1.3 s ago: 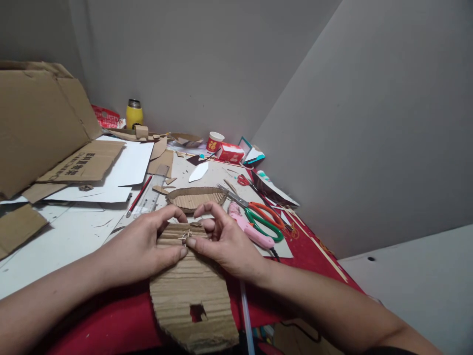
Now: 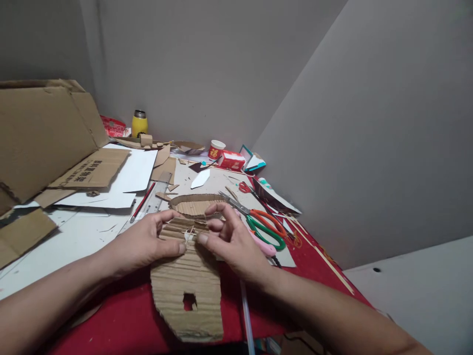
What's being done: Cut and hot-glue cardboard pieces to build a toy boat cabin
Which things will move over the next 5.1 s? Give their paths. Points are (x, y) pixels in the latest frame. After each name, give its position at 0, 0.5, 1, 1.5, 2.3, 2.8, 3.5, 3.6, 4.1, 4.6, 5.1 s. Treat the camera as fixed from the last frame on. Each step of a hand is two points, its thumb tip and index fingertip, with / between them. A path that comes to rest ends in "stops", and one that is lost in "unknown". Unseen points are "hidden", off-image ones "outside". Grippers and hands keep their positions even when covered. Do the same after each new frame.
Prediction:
corrugated cardboard cabin piece with two windows: (187, 279) (184, 271) (188, 238) (220, 235) (236, 205) (228, 216) (188, 205) (184, 197) (182, 192) (175, 193) (169, 194)
left hand: (191, 247)/(195, 223) (190, 243)/(191, 217) (178, 225)/(174, 209) (176, 240)/(205, 241) (165, 202)/(180, 181) (164, 199)/(164, 175) (184, 204)/(181, 210) (182, 198)/(175, 206) (181, 205)/(174, 197) unknown
right hand: (197, 237)/(208, 217) (237, 191)/(242, 198) (229, 198)/(220, 217) (255, 235)/(226, 263) (272, 223)/(243, 233) (262, 230)/(241, 242) (258, 208)/(243, 226) (270, 208)/(269, 213) (278, 233)/(279, 238) (282, 229)/(275, 232) (252, 248)/(229, 249)

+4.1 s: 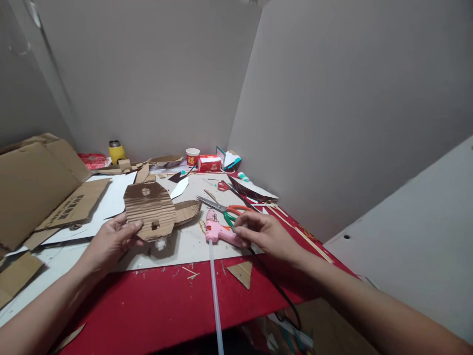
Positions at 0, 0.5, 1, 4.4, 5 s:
pink hot glue gun: (217, 230) (217, 230) (217, 230) (224, 223) (218, 209)
right hand: (231, 228)/(238, 232) (227, 225)/(228, 228) (198, 247)/(188, 252) (242, 235)/(228, 212) (206, 224)/(200, 220)

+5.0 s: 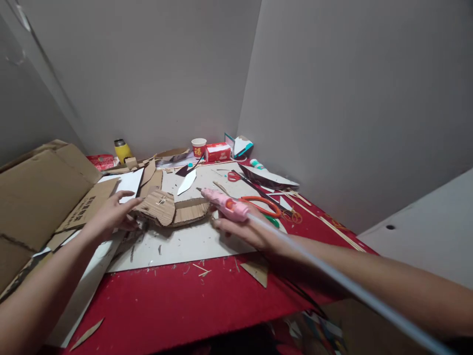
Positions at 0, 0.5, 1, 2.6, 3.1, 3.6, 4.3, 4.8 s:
corrugated cardboard cabin piece with two windows: (156, 207) (132, 206) (179, 235) (183, 229) stops
pink hot glue gun: (226, 204) (201, 197) hidden (213, 222) stops
left hand: (146, 200)/(139, 196) (124, 218)/(114, 202) (172, 235)/(165, 230) unknown
right hand: (214, 221)/(208, 217) (202, 206)/(204, 205) unknown

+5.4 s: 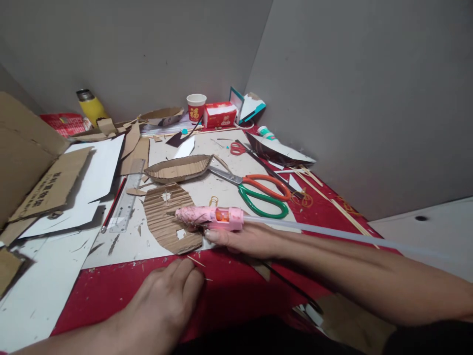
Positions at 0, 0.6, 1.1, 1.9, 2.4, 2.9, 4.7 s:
pink hot glue gun: (211, 218) (211, 216) (211, 219) (209, 220) (223, 219) (222, 231) (221, 231)
short thin wooden stick: (208, 279) hidden hidden hidden hidden hidden (166, 223)
left hand: (185, 287)/(199, 294) (193, 285)/(198, 295) (189, 294)/(198, 302) (156, 227)/(158, 235) (165, 223)/(165, 235) (164, 217)/(163, 234) (163, 218)/(163, 232)
right hand: (200, 235)/(186, 231) (200, 235)/(192, 237) (199, 237)/(189, 236) (199, 236)/(175, 216) (211, 241)/(186, 222) (207, 246)/(192, 235) (210, 244)/(190, 227)

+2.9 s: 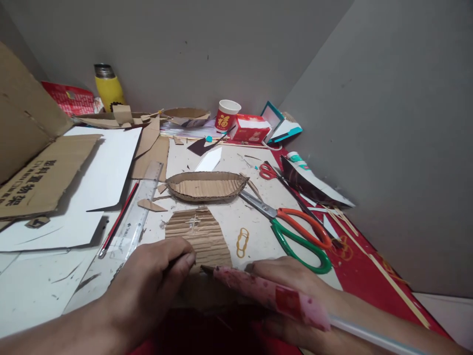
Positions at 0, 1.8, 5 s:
left hand: (189, 255)/(184, 278) (187, 253)/(184, 275) (196, 268)/(191, 283)
right hand: (253, 317)/(223, 284) (257, 315)/(222, 274) unknown

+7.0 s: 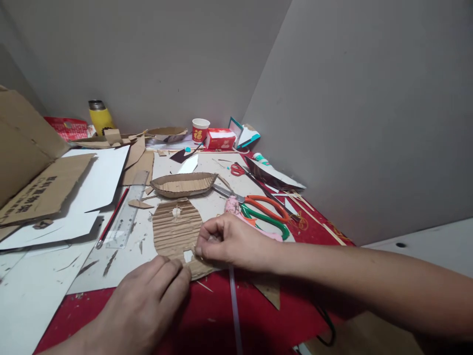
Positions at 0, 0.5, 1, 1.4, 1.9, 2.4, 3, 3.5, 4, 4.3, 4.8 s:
short thin wooden stick: (200, 256) (190, 251) (188, 251) (187, 251) (186, 253) (186, 253) hidden hidden hidden (186, 256) hidden
left hand: (175, 288)/(193, 277) (173, 287)/(192, 279) (173, 295)/(194, 281) (176, 291)/(192, 280) (178, 291)/(193, 282) (177, 289)/(193, 280) (178, 293)/(193, 280) (180, 296)/(193, 281) (181, 298)/(193, 283) stops
right hand: (200, 253)/(205, 256) (198, 255)/(204, 262) (197, 254)/(200, 262) (198, 256)/(200, 260) (194, 254)/(197, 258) (195, 251)/(203, 262) (194, 256)/(199, 255) (191, 262)/(203, 259) (191, 263)/(203, 259) stops

